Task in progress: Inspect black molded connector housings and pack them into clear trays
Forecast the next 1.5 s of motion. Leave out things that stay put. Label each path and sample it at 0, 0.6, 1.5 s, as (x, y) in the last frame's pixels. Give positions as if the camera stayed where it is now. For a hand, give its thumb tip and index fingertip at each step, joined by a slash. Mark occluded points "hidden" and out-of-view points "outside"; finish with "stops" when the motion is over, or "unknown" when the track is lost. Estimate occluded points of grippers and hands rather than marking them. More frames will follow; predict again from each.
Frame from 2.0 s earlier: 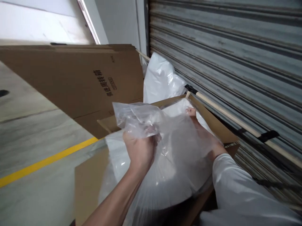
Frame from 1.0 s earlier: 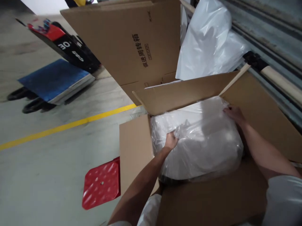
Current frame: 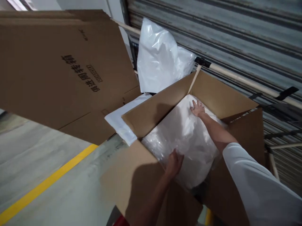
clear plastic liner bag with white sheet inside: (183, 139) (203, 155) (242, 153)
right hand: (190, 107)/(194, 101) (203, 110)/(206, 105) (216, 99)/(217, 97)

